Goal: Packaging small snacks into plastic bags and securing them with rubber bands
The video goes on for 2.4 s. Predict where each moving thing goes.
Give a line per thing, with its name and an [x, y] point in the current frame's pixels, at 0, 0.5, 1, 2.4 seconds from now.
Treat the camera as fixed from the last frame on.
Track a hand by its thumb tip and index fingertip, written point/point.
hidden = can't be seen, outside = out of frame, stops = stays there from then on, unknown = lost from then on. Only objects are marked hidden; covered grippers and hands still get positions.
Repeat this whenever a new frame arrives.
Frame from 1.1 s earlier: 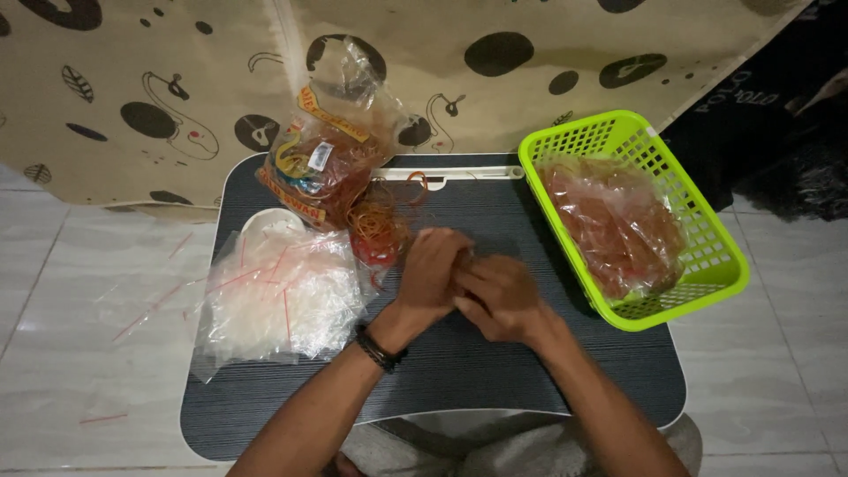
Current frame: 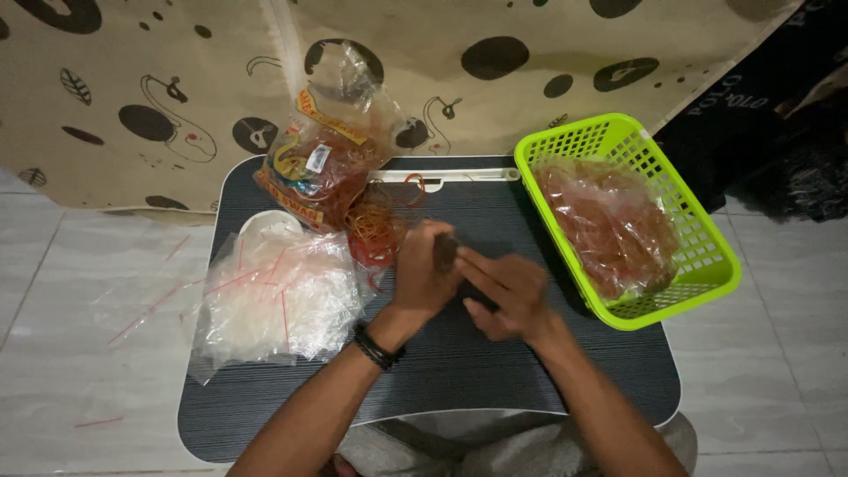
small clear packet with brown contents: [445, 252] [447, 251] [421, 238] [461, 255]
left hand: [465, 256]/[451, 228] [467, 248]/[457, 229] [452, 231]/[423, 212] [468, 269]/[469, 243]
right hand: [466, 299]/[457, 264] [478, 292]/[467, 256] [462, 268]/[468, 254] [457, 306]/[447, 274]

